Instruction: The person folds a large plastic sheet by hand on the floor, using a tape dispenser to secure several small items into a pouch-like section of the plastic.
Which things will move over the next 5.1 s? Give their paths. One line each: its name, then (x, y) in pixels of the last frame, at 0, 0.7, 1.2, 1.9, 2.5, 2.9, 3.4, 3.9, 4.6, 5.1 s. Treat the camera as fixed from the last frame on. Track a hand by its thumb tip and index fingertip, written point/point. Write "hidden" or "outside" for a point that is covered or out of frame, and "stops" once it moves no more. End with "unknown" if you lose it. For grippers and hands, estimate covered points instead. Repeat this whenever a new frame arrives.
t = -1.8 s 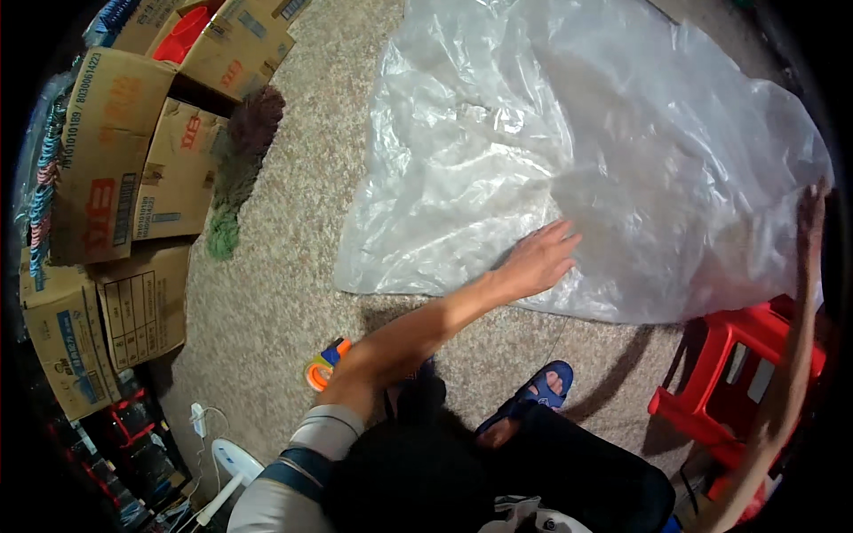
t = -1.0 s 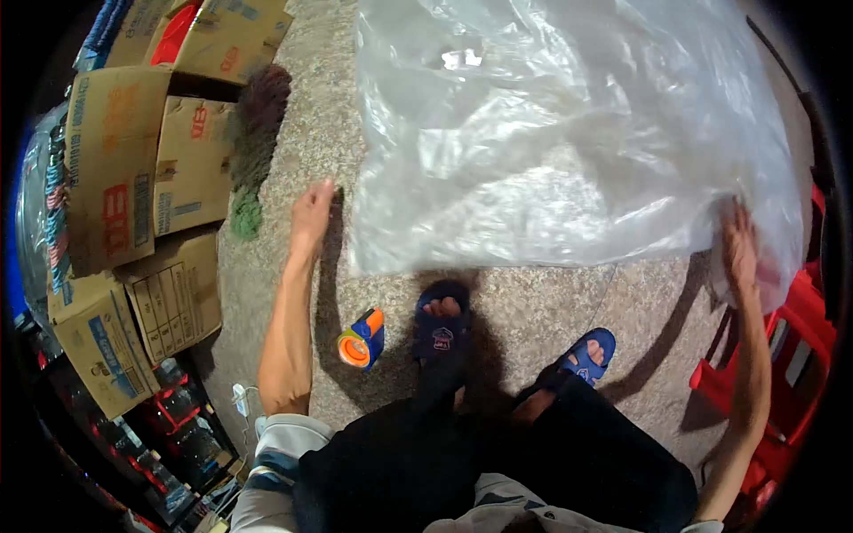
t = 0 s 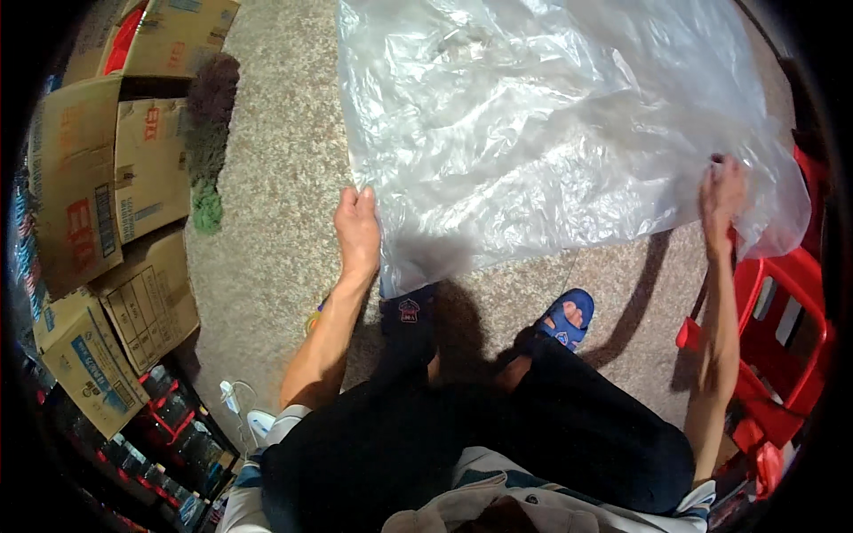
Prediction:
large translucent plastic sheet: (553, 120) (561, 88) (550, 82) (541, 84) (543, 83) (538, 82) (533, 78) (527, 71) (530, 65) (534, 57)
left hand: (368, 191)/(369, 209) (344, 139)/(354, 145) (342, 143)/(353, 149) (339, 97)/(348, 100) (428, 104)/(426, 99) (447, 97)/(448, 100) (447, 96)/(450, 102) (438, 95)/(445, 91) (443, 102)/(454, 84) (445, 105)/(458, 87)
right hand: (706, 173)/(713, 157) (619, 183)/(626, 155) (556, 132)/(565, 91) (550, 132)/(556, 87) (491, 159)/(477, 124) (485, 125)/(478, 112) (467, 61)/(466, 64) (464, 62)/(463, 59) (449, 86)/(460, 67) (446, 74)/(462, 77)

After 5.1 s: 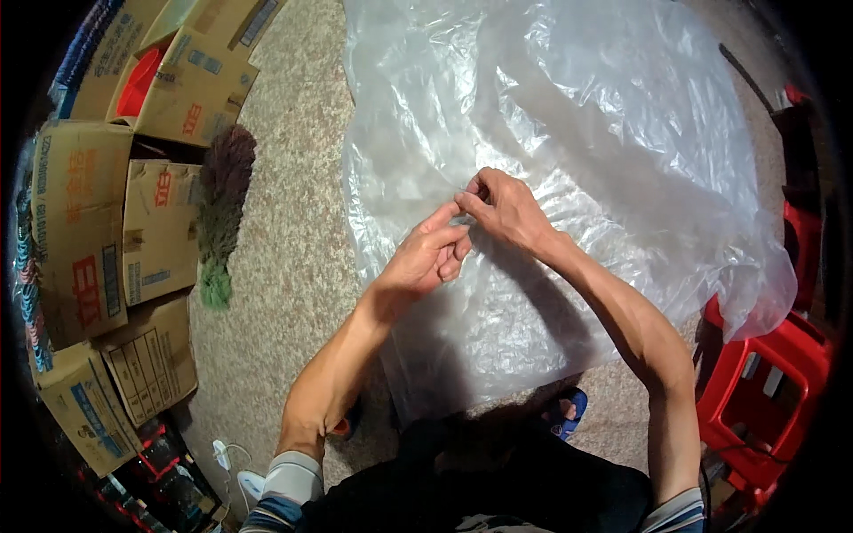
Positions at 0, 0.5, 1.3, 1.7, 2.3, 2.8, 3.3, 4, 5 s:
large translucent plastic sheet: (549, 180) (547, 182) (555, 181) (558, 183) (544, 194) (526, 201) stops
left hand: (462, 229)/(474, 206) (439, 219)/(439, 192) (431, 236)/(404, 195) (428, 235)/(399, 195) (420, 241)/(398, 199) (382, 235)/(372, 199) (436, 222)/(433, 217) (437, 214)/(422, 209) (421, 219)/(422, 217)
right hand: (465, 195)/(478, 195) (470, 192)/(475, 193) (500, 190)/(501, 194) (513, 202)/(512, 207) (511, 235)/(510, 237) (478, 264)/(480, 265) (476, 274)/(478, 265) (483, 318)/(476, 278) (493, 199)/(495, 193)

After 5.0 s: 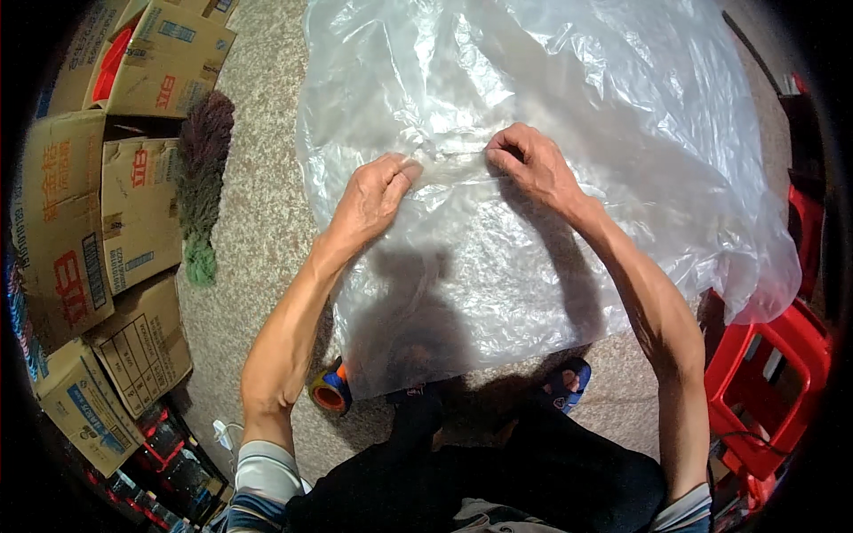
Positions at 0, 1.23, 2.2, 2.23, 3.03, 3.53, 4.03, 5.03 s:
large translucent plastic sheet: (526, 163) (522, 160) (525, 156) (525, 157) (517, 162) (510, 171) (513, 168) (518, 164)
left hand: (413, 176)/(415, 174) (412, 172)/(415, 164) (392, 147)/(401, 153) (387, 150)/(396, 154) (363, 232)/(341, 201) (314, 198)/(311, 212) (414, 215)/(401, 178) (450, 231)/(438, 178)
right hand: (493, 155)/(494, 149) (485, 140)/(486, 124) (490, 142)/(493, 134) stops

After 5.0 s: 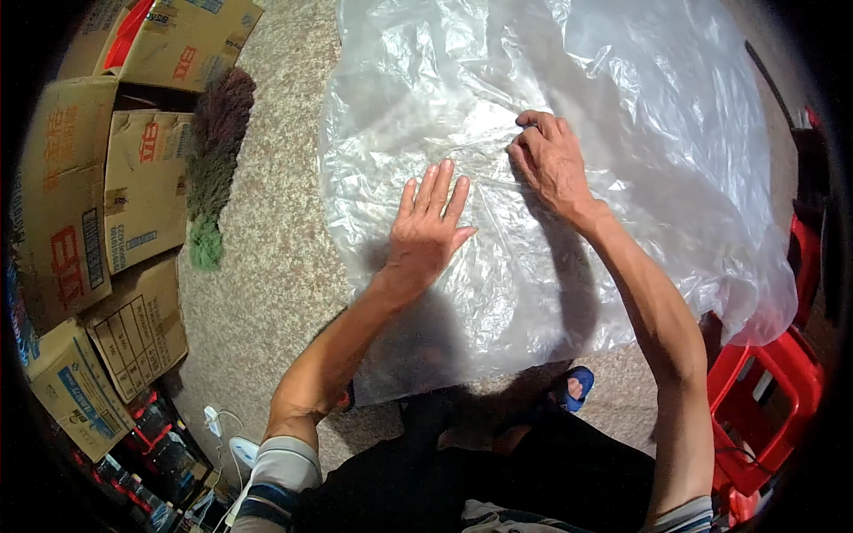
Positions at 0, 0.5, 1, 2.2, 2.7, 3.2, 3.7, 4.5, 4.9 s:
left hand: (469, 233)/(464, 180) (461, 228)/(459, 182) (419, 144)/(413, 139) (443, 173)/(428, 130) (442, 173)/(429, 135) (439, 168)/(421, 123) (491, 246)/(499, 204) (462, 207)/(448, 160) (459, 211)/(442, 162)

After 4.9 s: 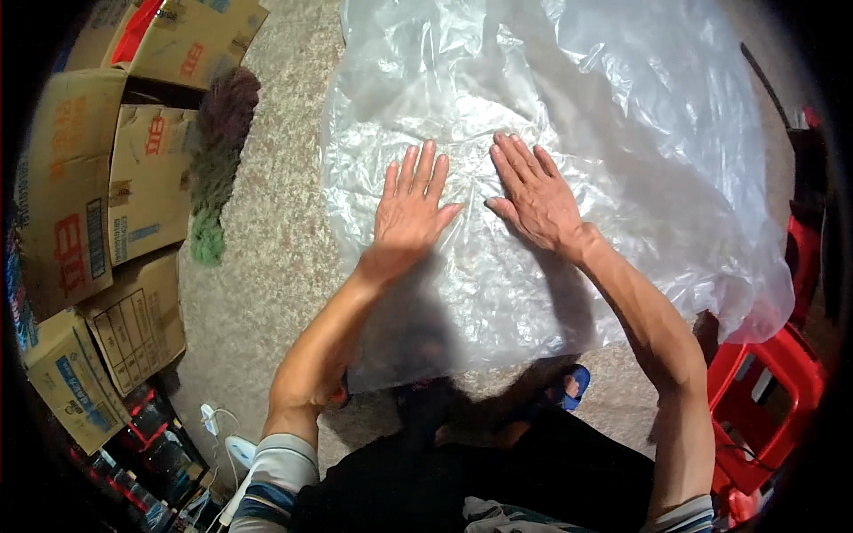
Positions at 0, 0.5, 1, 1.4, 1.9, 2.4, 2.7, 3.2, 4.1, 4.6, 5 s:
large translucent plastic sheet: (540, 167) (543, 164) (537, 167) (542, 159) (539, 173) (555, 174) (552, 180) (562, 186) (564, 169) (538, 164) (538, 171)
blue and orange tape dispenser: (340, 393) (340, 393) (340, 393) (340, 393) (336, 370) (335, 381) (334, 382) (333, 375) (436, 334) (414, 323) (420, 318)
left hand: (457, 207)/(441, 159) (478, 213)/(471, 164) (479, 220)/(469, 169) (454, 217)/(445, 178) (347, 362)/(334, 350) (332, 369)/(312, 357) (331, 369)/(296, 357) (350, 385)/(331, 389) (418, 363)/(415, 336) (405, 355)/(398, 326) (409, 352)/(406, 322)

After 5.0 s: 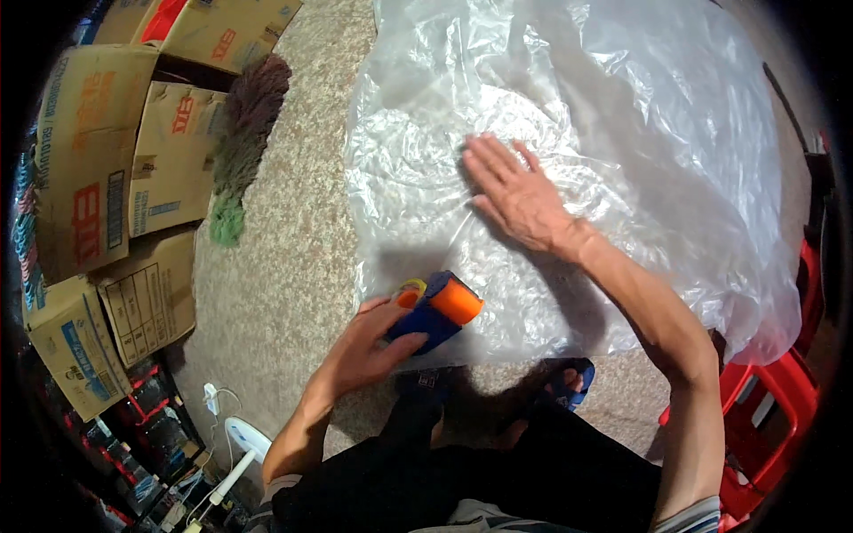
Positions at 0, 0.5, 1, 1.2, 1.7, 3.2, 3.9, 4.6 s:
blue and orange tape dispenser: (435, 310) (441, 317) (432, 306) (437, 307) (443, 314) (400, 319) (371, 332) (320, 265)
left hand: (420, 345)/(419, 315) (427, 350)/(424, 309) (416, 331)/(418, 301) (423, 333)/(425, 302) (420, 336)/(422, 316) (385, 326)/(374, 335) (365, 343)/(357, 343) (324, 268)/(324, 285)
right hand: (475, 199)/(467, 153) (443, 210)/(430, 179) (473, 252)/(465, 279) (478, 274)/(474, 289) (470, 277)/(467, 289) (534, 218)/(537, 226) (561, 197)/(567, 205) (516, 270)/(543, 267)

